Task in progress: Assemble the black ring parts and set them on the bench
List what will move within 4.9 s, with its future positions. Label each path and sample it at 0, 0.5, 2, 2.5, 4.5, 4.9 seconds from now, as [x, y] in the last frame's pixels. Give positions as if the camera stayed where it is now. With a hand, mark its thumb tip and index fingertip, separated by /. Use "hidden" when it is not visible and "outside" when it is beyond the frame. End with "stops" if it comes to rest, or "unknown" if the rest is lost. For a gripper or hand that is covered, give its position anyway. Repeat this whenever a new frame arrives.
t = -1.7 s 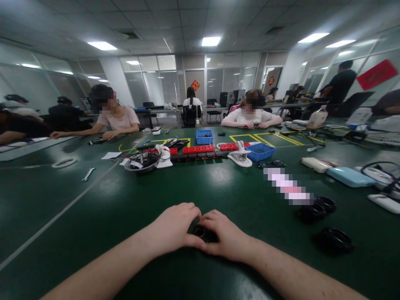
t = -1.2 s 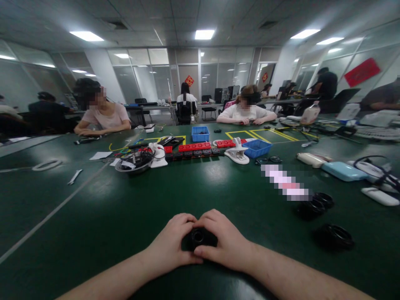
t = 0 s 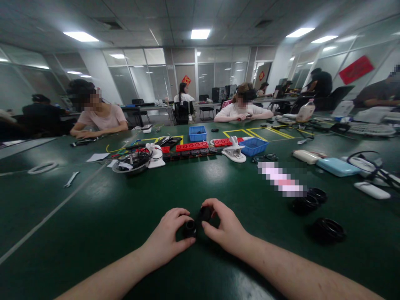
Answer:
left hand: [191, 239]/[195, 226] [191, 237]/[193, 225] [190, 250]/[190, 207] [191, 250]/[191, 208] [187, 258]/[190, 207] [187, 259]/[190, 208]
right hand: [206, 223]/[202, 208] [208, 216]/[209, 216] [199, 226]/[197, 207] [191, 236]/[187, 217] unknown

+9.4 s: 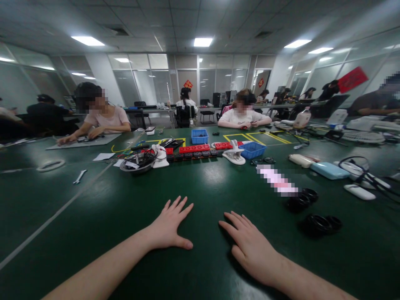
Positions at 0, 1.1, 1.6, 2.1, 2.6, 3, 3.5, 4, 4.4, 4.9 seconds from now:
black ring cap: hidden hidden hidden hidden [365, 217] [340, 215] [339, 216] [332, 219] stops
right hand: [236, 247]/[219, 223] [303, 269]/[300, 268] [316, 260]/[319, 266] [351, 246]/[349, 253] [365, 210]/[358, 210] [341, 220]/[346, 220] [337, 223]/[342, 223] [331, 223]/[326, 212] [328, 218]/[325, 209] [342, 216]/[337, 204]

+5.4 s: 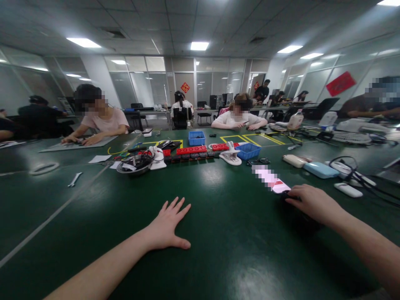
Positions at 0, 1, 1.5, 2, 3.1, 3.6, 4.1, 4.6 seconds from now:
black ring assembly: [287, 197] [207, 199] [188, 190] [179, 187] [170, 179] stops
right hand: [287, 198]/[285, 199] [206, 203]/[208, 203] [185, 194]/[186, 188] [176, 190]/[177, 185] [168, 183]/[169, 172] [168, 185]/[175, 167] [224, 180]/[225, 170] [294, 193]/[294, 190]

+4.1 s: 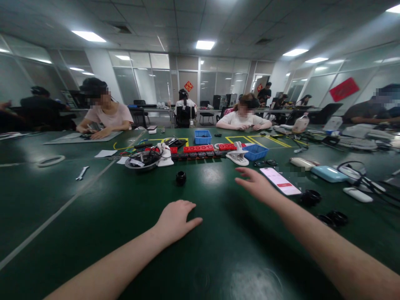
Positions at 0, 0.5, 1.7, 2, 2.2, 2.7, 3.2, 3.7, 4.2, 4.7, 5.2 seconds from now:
black ring assembly: [181, 178] [181, 178] [187, 177] [187, 178] [188, 178] [188, 178] [188, 178] [190, 176] [193, 177] stops
black ring assembly: [310, 197] [311, 198] [256, 202] [223, 201] [218, 200] [212, 185] [205, 177] stops
left hand: [201, 220]/[196, 206] [182, 191]/[171, 178] [184, 183]/[182, 180] [183, 183]/[181, 178] [182, 183]/[180, 177] [182, 184]/[181, 177] [182, 183]/[181, 177] [185, 182]/[183, 178] [189, 184]/[188, 179] [190, 182]/[187, 174] [193, 207]/[186, 191]
right hand: [237, 179]/[237, 170] [306, 196]/[306, 193] [259, 204]/[258, 205] [226, 206]/[225, 205] [219, 203]/[219, 201] [211, 186]/[211, 182] [204, 176]/[204, 172] [203, 174]/[204, 168] [205, 173]/[207, 168] [209, 176]/[215, 167] [283, 217]/[279, 202]

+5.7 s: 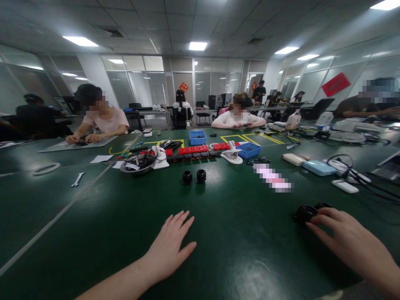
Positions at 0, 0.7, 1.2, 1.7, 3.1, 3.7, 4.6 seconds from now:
black ring assembly: [306, 214] [278, 217] [216, 215] [196, 203] [185, 182] [186, 181] [193, 184]
right hand: [305, 225]/[310, 223] [276, 222]/[281, 226] [216, 222]/[219, 222] [195, 208]/[195, 199] [182, 186]/[184, 175] [194, 176]/[198, 165] [200, 179]/[202, 173]

